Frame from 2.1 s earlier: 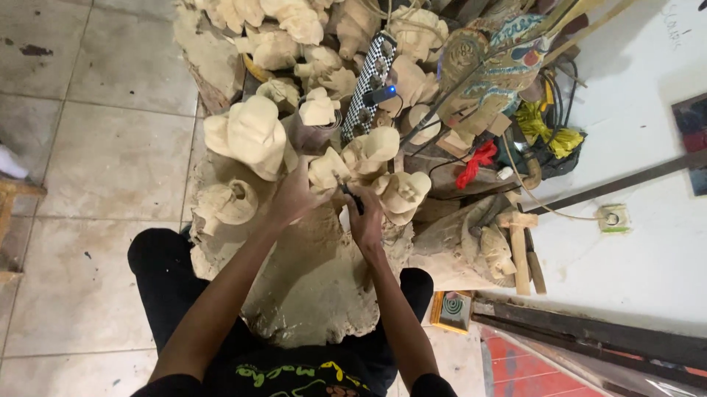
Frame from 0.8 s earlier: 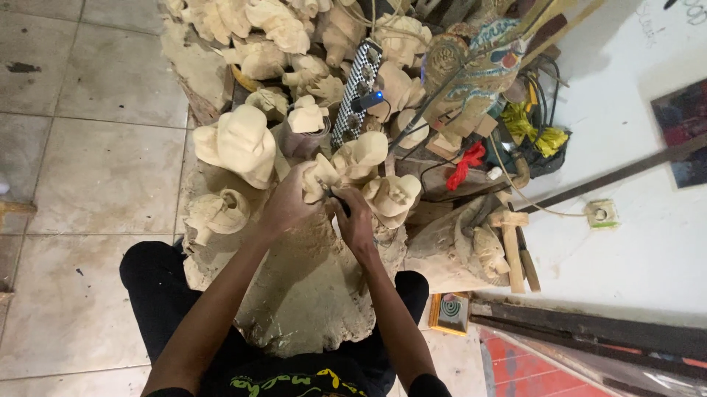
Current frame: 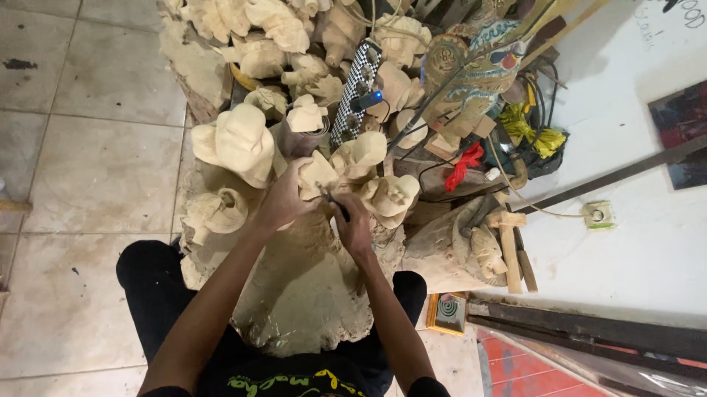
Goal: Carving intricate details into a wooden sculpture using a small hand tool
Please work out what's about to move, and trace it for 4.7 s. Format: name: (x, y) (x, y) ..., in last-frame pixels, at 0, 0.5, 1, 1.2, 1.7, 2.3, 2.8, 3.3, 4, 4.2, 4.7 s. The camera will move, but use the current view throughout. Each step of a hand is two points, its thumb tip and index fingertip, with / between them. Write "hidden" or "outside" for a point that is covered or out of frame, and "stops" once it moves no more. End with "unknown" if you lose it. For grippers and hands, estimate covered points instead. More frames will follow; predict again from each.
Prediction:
black rotary carving tool: (337, 205) (335, 205) (333, 206) (331, 208) (330, 209) (338, 204) (340, 203) (335, 201) (339, 197) (342, 190) (339, 187)
left hand: (323, 199)/(312, 156) (321, 190)/(305, 145) (319, 200)/(308, 150) (318, 204)/(311, 154) (317, 213)/(314, 159) (313, 219)/(297, 192) (305, 197)/(289, 171) (298, 193)/(294, 173) (295, 179)/(295, 189) stops
right hand: (330, 201)/(331, 199) (330, 199)/(330, 199) (326, 203)/(327, 202) (324, 204)/(324, 201) (323, 207)/(323, 203) (328, 206)/(332, 199) (333, 201)/(335, 195) (328, 200)/(327, 194) (331, 197)/(333, 190) (337, 189)/(337, 184) (332, 187)/(334, 182)

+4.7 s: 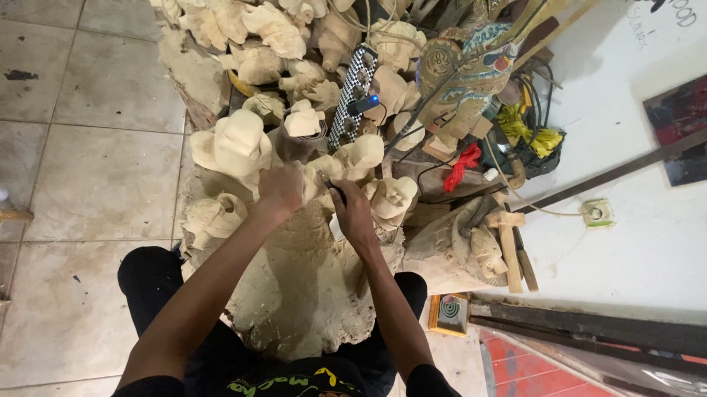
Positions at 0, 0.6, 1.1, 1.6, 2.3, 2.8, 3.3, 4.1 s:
black rotary carving tool: (336, 190) (335, 199) (336, 202) (335, 204) (334, 206) (336, 205) (338, 204) (341, 198)
left hand: (297, 184)/(294, 191) (297, 184)/(296, 192) (295, 182)/(297, 191) (298, 183)/(295, 184) (298, 179)/(298, 191) (297, 180)/(295, 196) (305, 205)/(296, 163) (310, 209)/(296, 159)
right hand: (329, 190)/(331, 184) (325, 198)/(326, 194) (326, 201)/(327, 199) (325, 203)/(326, 200) (330, 203)/(328, 202) (330, 202)/(327, 202) (333, 201)/(332, 200) (340, 197)/(338, 193)

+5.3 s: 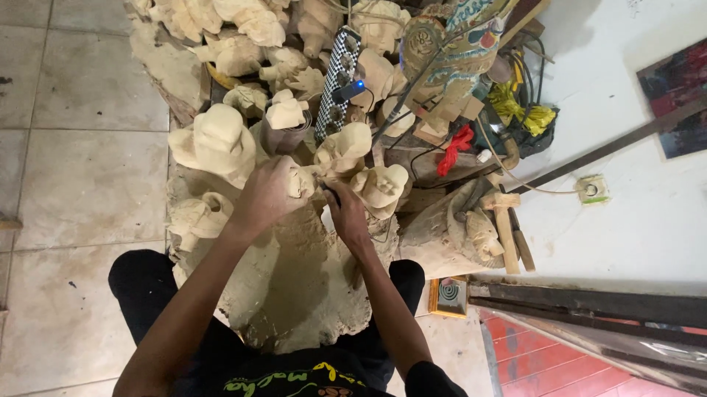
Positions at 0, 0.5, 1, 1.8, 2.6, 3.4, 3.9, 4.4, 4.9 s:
right hand: (323, 192)/(325, 184) (324, 189)/(324, 180) (325, 182)/(324, 178) (322, 180)/(320, 175) (332, 188)/(331, 187) (324, 195)/(323, 194) (324, 195)/(321, 197) stops

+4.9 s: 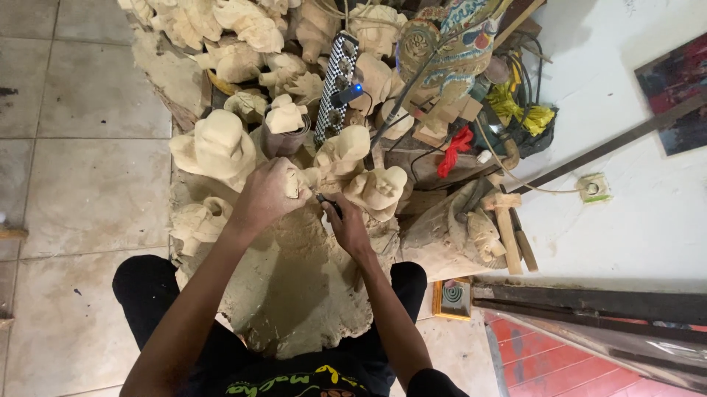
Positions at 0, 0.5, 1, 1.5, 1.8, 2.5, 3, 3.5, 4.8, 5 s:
left hand: (305, 194)/(293, 173) (295, 206)/(289, 168) (302, 197)/(296, 163) (312, 183)/(303, 159) (314, 185)/(304, 158) (309, 192)/(301, 159) (298, 203)/(300, 167) (302, 186)/(294, 165) (318, 166)/(318, 155) (318, 162)/(320, 156)
right hand: (324, 201)/(320, 203) (321, 199)/(316, 198) (326, 195)/(324, 186) (329, 195)/(327, 187) (323, 199)/(325, 193) (327, 196)/(326, 189) (324, 196)/(323, 190) stops

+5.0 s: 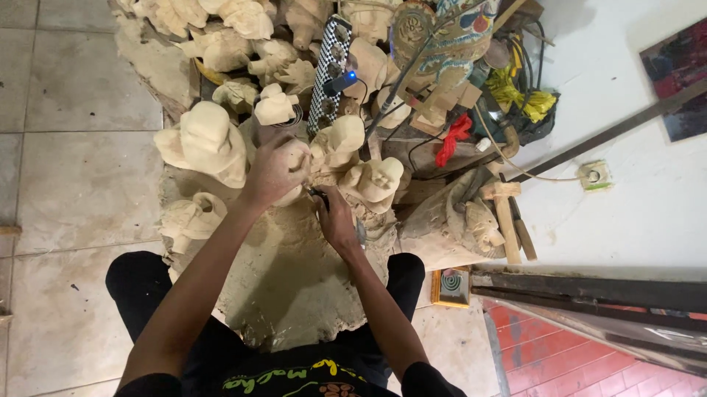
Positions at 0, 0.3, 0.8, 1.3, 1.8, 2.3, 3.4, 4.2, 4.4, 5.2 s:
small pale wooden sculpture: (291, 169) (287, 172) (285, 174) (281, 176) (279, 178) stops
left hand: (310, 158)/(312, 152) (306, 162)/(310, 155) (306, 164)/(309, 159) (297, 167)/(303, 161) (293, 169)/(297, 163) stops

